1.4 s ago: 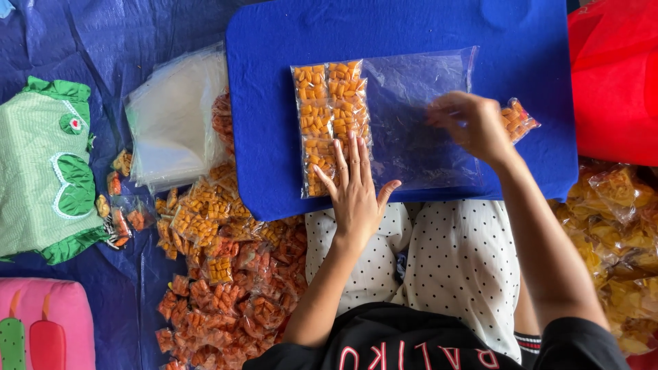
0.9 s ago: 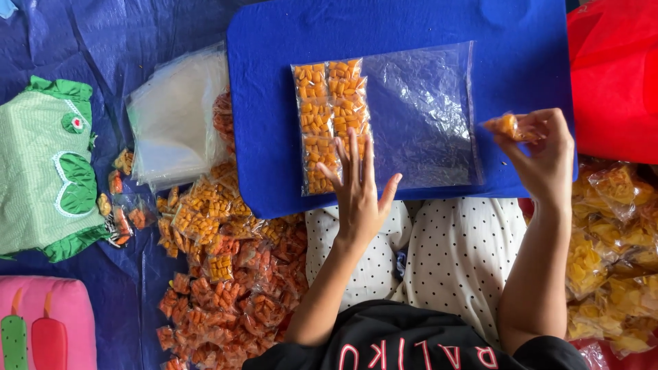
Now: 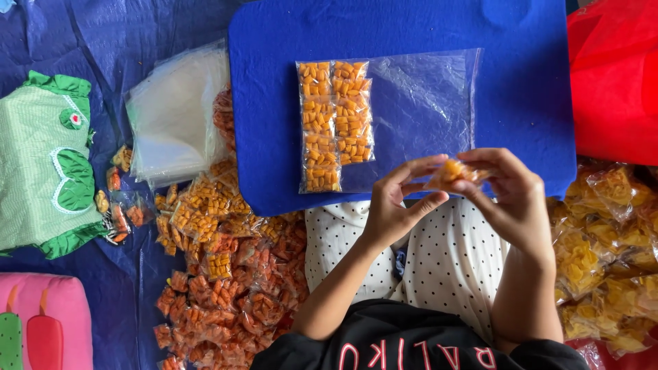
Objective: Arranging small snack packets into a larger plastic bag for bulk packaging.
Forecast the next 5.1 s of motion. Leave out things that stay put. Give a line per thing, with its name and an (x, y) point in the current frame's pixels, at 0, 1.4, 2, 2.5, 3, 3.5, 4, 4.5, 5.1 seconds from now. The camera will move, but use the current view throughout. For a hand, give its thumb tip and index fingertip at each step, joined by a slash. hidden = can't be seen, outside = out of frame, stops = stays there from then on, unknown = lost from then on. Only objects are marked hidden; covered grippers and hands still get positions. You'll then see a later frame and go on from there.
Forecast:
small clear packet of orange snacks: (454, 176) (427, 195) (424, 185) (484, 159) (439, 127) (379, 165) (357, 166) stops
left hand: (446, 202)/(443, 160) (423, 194)/(423, 175) (406, 189)/(414, 171) (407, 184)/(409, 170) (356, 176)/(350, 158) (384, 199)/(345, 165) (391, 202)/(356, 165) (393, 207)/(364, 170) (390, 202)/(365, 169)
right hand: (455, 185)/(462, 156) (441, 179)/(445, 157) (445, 201)/(453, 175) (496, 157)/(489, 153) (460, 134)/(456, 112) (396, 160)/(387, 153) (376, 161)/(371, 154) (374, 159)/(371, 153) (405, 126)/(383, 114)

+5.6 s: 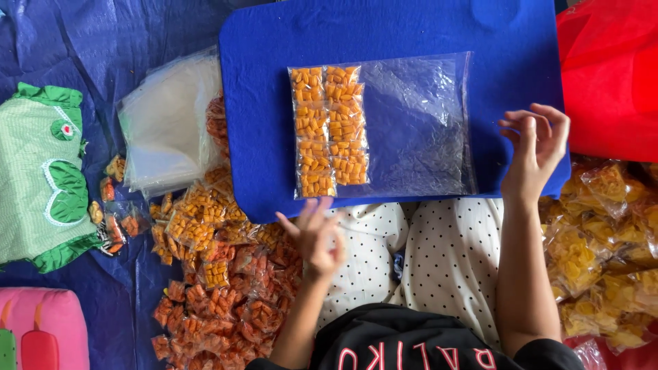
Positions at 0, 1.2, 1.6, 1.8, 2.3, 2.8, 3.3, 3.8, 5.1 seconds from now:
small clear packet of orange snacks: hidden (226, 242) (342, 181) (367, 173) (380, 169) (390, 168) (384, 169) (380, 166) (400, 199)
left hand: (336, 217)/(343, 213) (233, 238)/(221, 241) (360, 187)/(331, 162) (382, 186)/(362, 158) (371, 172)/(364, 153) (384, 178)/(374, 167) (381, 179)/(376, 162) (391, 184)/(375, 155) (392, 203)/(399, 184)
right hand: (528, 117)/(534, 109) (522, 95)/(536, 81) (368, 197)/(365, 159) (375, 190)/(376, 169) (380, 189)/(386, 160) (389, 178)/(392, 148) (394, 177)/(394, 155) (385, 184)/(391, 173) (421, 155)/(407, 156)

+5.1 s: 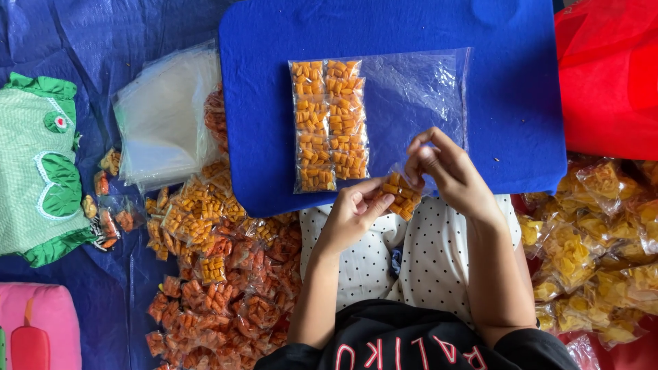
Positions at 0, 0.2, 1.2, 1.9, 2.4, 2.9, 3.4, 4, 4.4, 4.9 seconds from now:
small clear packet of orange snacks: (401, 193) (396, 182) (403, 185) (405, 191) (414, 202) (416, 211) (421, 210) (415, 193) (415, 198) (407, 179)
left hand: (392, 197)/(399, 177) (390, 187)/(393, 164) (385, 171)/(389, 170) (386, 179)/(386, 169) (386, 197)/(390, 190) (391, 205)/(396, 207) (397, 217)/(398, 210) (410, 209)/(403, 191) (399, 204)/(393, 195) (383, 181)/(387, 177)
right hand: (423, 149)/(408, 150) (439, 154)/(413, 131) (417, 167)/(417, 167) (421, 173)/(422, 169) (432, 186)/(433, 184) (439, 194)/(436, 201) (475, 182)/(468, 161) (418, 207)/(431, 169) (429, 195)/(433, 187) (429, 189)/(415, 163)

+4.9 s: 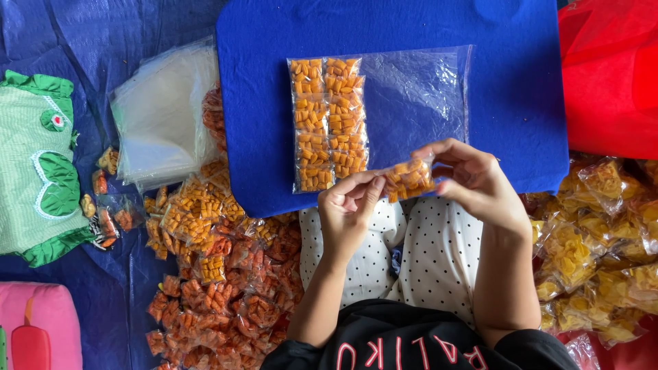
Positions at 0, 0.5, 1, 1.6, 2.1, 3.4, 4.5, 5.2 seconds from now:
small clear packet of orange snacks: (408, 179) (402, 179) (415, 164) (433, 144) (383, 172) (346, 173) (347, 170) (351, 167)
left hand: (384, 181)/(388, 177) (397, 188)/(364, 144) (399, 186)/(382, 166) (353, 181)/(353, 176) (368, 189)/(355, 182) (359, 189)/(366, 189) (350, 179)/(346, 158) (360, 168)/(350, 137)
right hand: (430, 189)/(416, 162) (431, 166)/(419, 169) (459, 144)/(465, 137) (446, 141)/(445, 130) (395, 171)/(389, 161) (370, 170)/(358, 160) (362, 158)/(358, 152) (362, 157)/(360, 152)

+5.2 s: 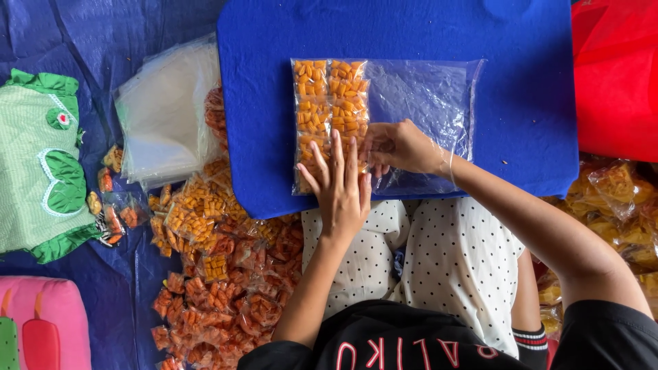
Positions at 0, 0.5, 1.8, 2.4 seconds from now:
left hand: (366, 169)/(355, 137) (370, 170)/(355, 139) (370, 171)/(357, 138) (369, 130)/(350, 93)
right hand: (368, 158)/(366, 152) (368, 143)/(369, 137) (371, 153)/(370, 150) (381, 109)/(375, 97)

